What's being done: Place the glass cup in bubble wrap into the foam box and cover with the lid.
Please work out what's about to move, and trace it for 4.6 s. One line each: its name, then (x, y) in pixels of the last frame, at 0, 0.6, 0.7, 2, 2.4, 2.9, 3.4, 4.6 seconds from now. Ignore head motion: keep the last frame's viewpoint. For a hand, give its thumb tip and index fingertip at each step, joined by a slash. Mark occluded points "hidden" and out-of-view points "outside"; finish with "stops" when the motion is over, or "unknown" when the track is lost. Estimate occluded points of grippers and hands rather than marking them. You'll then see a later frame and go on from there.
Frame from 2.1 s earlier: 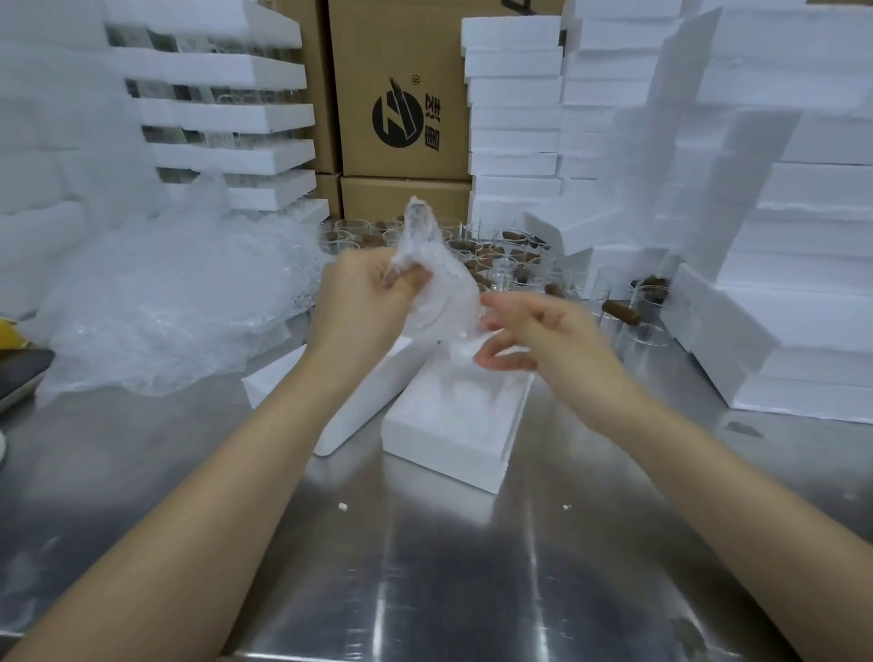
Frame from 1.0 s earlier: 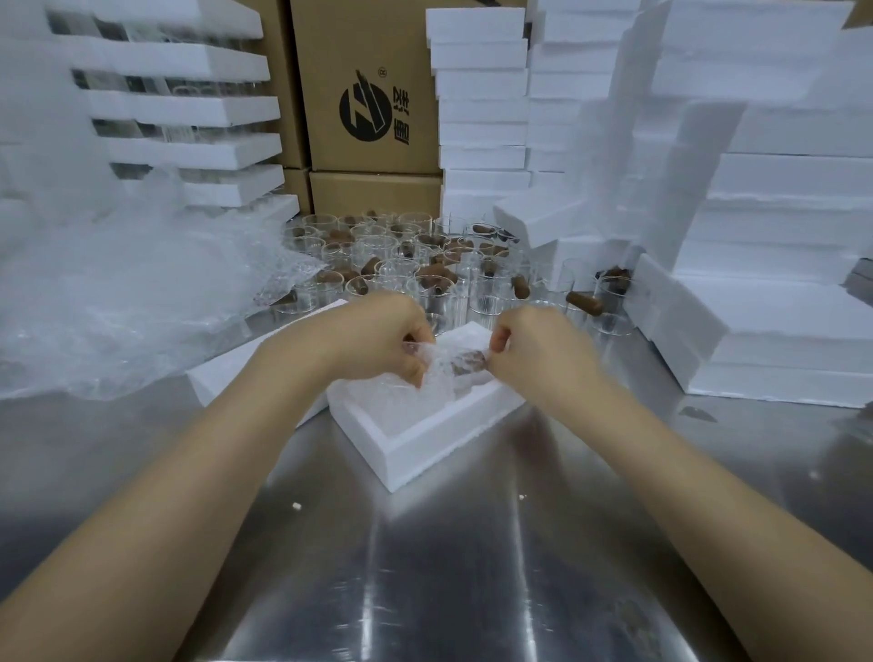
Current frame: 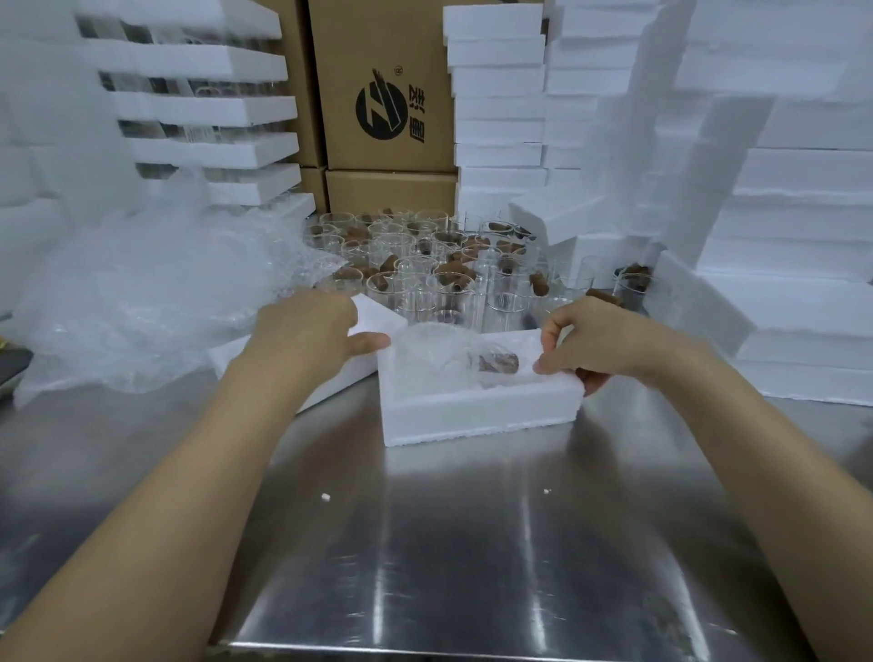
white foam box base: (480, 390) (490, 381) (485, 372) (482, 368) (482, 368) (482, 368) (483, 380) (855, 291)
white foam box lid: (321, 352) (352, 289) (310, 253) (419, 193) (481, 245) (489, 315) (488, 318) (863, 232)
left hand: (384, 331)/(345, 337) (345, 299)/(348, 300) (348, 261)/(347, 256) (391, 224)/(388, 200) (369, 207)/(392, 216) (421, 287)/(413, 285) (413, 296)/(415, 306) (825, 194)/(768, 230)
right hand: (534, 365)/(549, 359) (555, 362)/(569, 356) (555, 349)/(565, 351) (513, 286)/(540, 192) (548, 310)/(548, 217) (548, 355)/(531, 283) (549, 357)/(526, 291) outside

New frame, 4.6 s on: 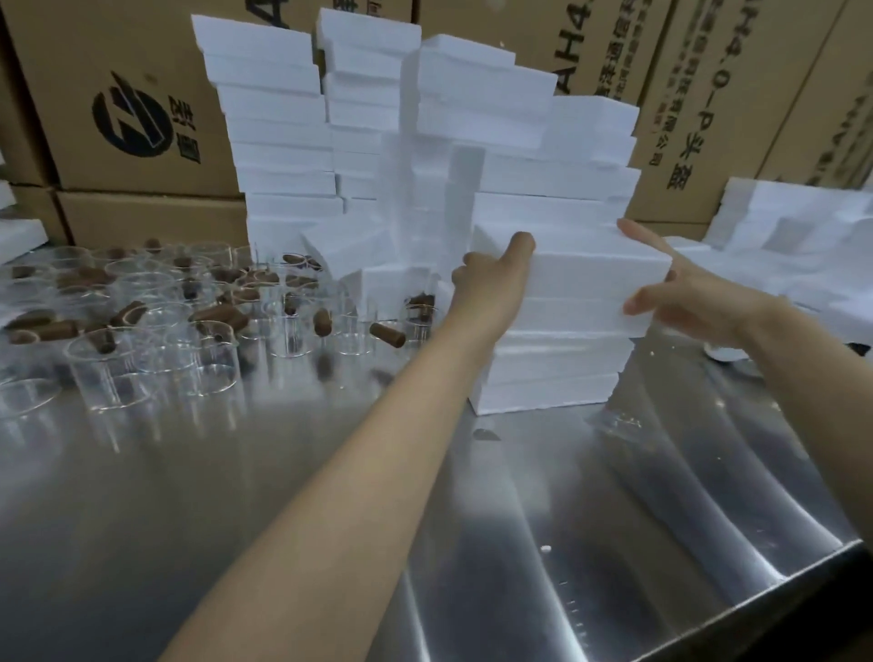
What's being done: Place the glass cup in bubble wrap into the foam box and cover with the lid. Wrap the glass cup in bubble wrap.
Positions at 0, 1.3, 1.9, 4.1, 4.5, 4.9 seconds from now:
white foam box base: (566, 314) (476, 333) stops
white foam box lid: (570, 263) (466, 282) stops
white foam box half: (348, 243) (348, 243) (324, 185) (243, 460) (154, 460) (109, 473)
white foam box half: (484, 82) (484, 82) hidden (473, 73) outside (161, 504)
left hand: (526, 236)/(502, 265) (289, 348)/(309, 379) (288, 337)/(310, 353) (221, 411)/(235, 397) (159, 397)/(205, 399) (109, 400)/(108, 430)
right hand: (617, 312)/(608, 222) (347, 334)/(339, 338) (317, 232)/(351, 208) (425, 76)/(455, 63) outside/(422, 30) (317, 327)/(319, 378)

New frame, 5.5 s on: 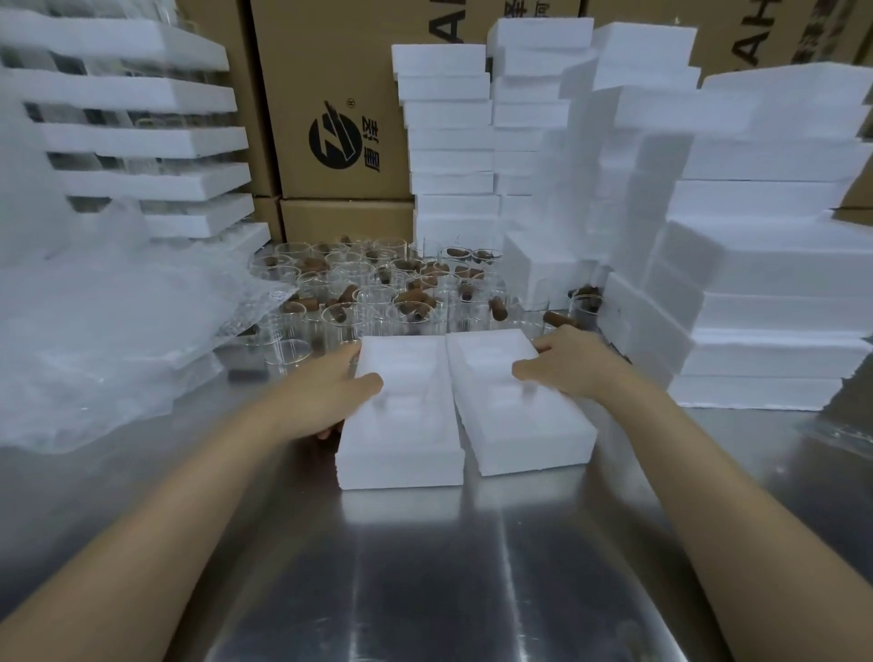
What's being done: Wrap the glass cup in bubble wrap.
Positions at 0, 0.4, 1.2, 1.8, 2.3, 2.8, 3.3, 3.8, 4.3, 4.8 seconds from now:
white foam box half: (517, 399) (498, 422) stops
glass cup with wooden handle: (588, 310) (588, 310) (591, 275) (434, 302) (445, 322) (442, 324) (432, 295) (433, 318) (433, 321) (426, 304)
left hand: (379, 375)/(380, 363) (378, 335)/(353, 327) (350, 309)/(346, 319) (377, 283)/(392, 300) (385, 309)/(400, 323) (378, 310)/(397, 320) (364, 274)/(387, 295) (371, 290)/(384, 316) (371, 290)/(384, 316) (372, 309)/(387, 299)
right hand: (521, 369)/(544, 374) (540, 316)/(538, 347) (563, 304)/(564, 276) (465, 330)/(454, 322) (441, 356)/(446, 277) (445, 352)/(446, 272) (445, 297)/(454, 252) (459, 296)/(442, 325) (461, 297)/(445, 325) (447, 325)/(430, 297)

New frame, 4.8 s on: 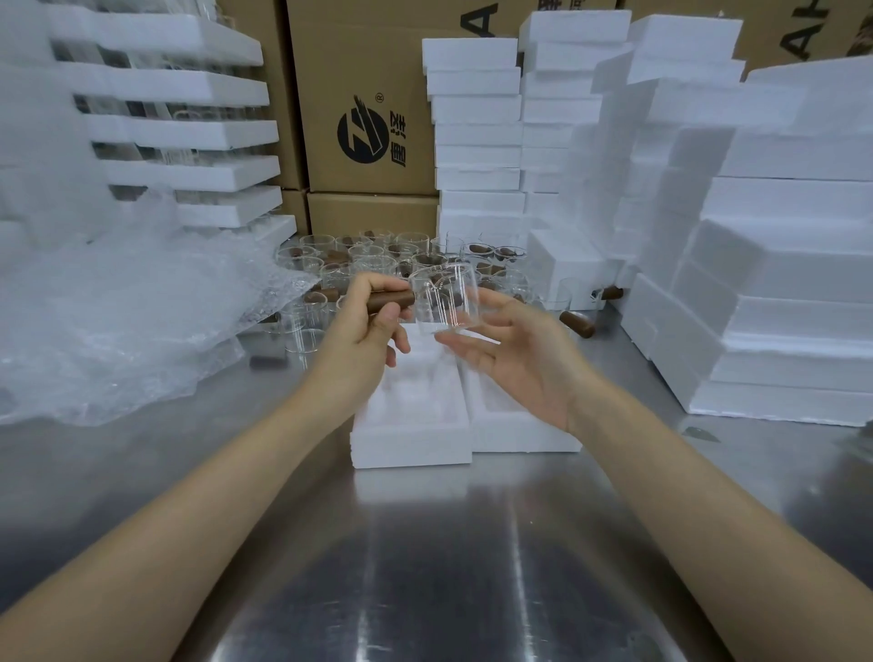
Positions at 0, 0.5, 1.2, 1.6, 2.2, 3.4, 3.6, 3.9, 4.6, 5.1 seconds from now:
glass cup with wooden handle: (445, 296) (438, 301) (438, 285) (443, 297) (427, 280) (442, 301) (442, 301) (456, 296) (494, 271) (507, 257)
clear bubble wrap bag: (262, 292) (262, 292) (262, 292) (262, 292) (262, 292) (247, 285) (242, 261) (392, 255) (401, 303) (368, 271)
left hand: (390, 300)/(406, 290) (395, 292)/(385, 234) (406, 277)/(423, 261) (429, 306)/(432, 298) (411, 299)/(421, 282) (258, 327)/(242, 299) (236, 282)/(234, 284) (403, 299)/(397, 289) (314, 321)/(328, 328) (304, 258)/(309, 258)
right hand: (465, 319)/(449, 290) (452, 316)/(462, 295) (462, 292)/(457, 260) (462, 309)/(469, 293) (490, 289)/(500, 267) (499, 297)/(492, 283) (498, 296)/(492, 285) (513, 290)/(510, 280) (554, 269)/(549, 265) (581, 237)/(559, 261)

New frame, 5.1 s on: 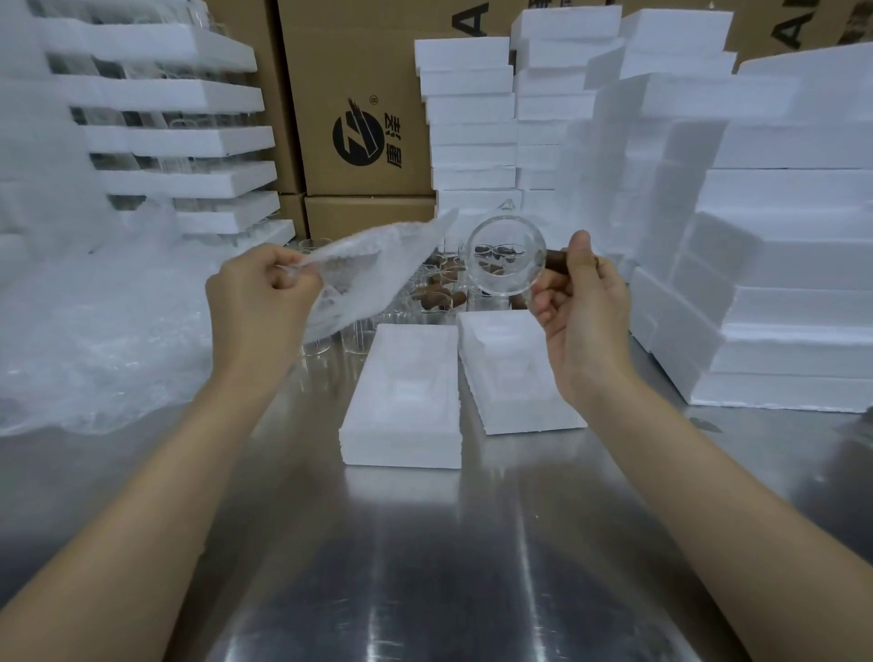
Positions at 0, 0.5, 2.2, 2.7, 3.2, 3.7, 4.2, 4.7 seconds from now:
glass cup with wooden handle: (505, 255) (439, 340) hidden hidden (412, 284) (415, 291) (445, 310) (463, 316)
clear bubble wrap bag: (368, 273) (436, 324) (520, 329) (494, 312) (475, 300) (472, 265) (475, 291) (480, 300)
left hand: (305, 262)/(309, 262) (410, 279)/(408, 297) (527, 383)/(546, 360) unknown
right hand: (578, 233)/(557, 258) (486, 271)/(518, 299) unknown

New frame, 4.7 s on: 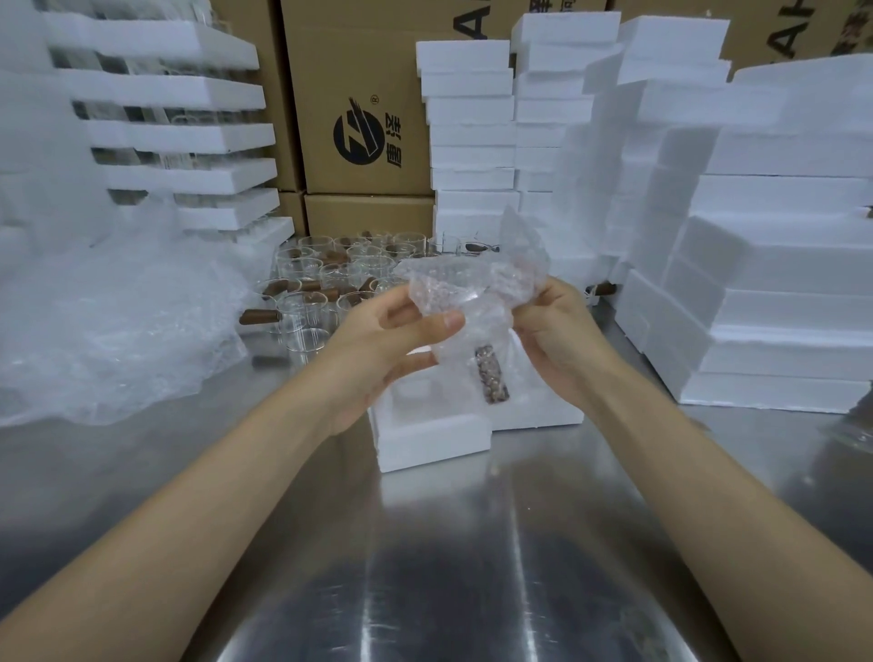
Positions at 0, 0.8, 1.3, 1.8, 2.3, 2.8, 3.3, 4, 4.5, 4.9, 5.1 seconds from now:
glass cup with wooden handle: (461, 314) (449, 316) (459, 314) (448, 333) (458, 339) (426, 341) (459, 315) (451, 325) (457, 323) (431, 338) (431, 340)
clear bubble wrap bag: (477, 298) (449, 305) (457, 296) (448, 315) (461, 319) (427, 318) (456, 307) (443, 302) (456, 295) (425, 300) (430, 302)
left hand: (456, 319)/(455, 290) (443, 314)/(447, 296) (438, 290)/(458, 291) (427, 301)/(454, 316) (449, 322)/(463, 301) (415, 315)/(405, 319) (466, 315)/(423, 271) (439, 299)/(425, 337) (452, 314)/(466, 281) (416, 307)/(423, 339) (410, 316)/(417, 340)
right hand: (488, 320)/(479, 283) (476, 270)/(442, 295) (474, 320)/(453, 288) (441, 289)/(437, 281) (467, 323)/(472, 254) (423, 320)/(427, 285) (498, 290)/(495, 305) (461, 295)/(464, 305) (477, 309)/(465, 282) (441, 305)/(426, 309) (455, 323)/(419, 310)

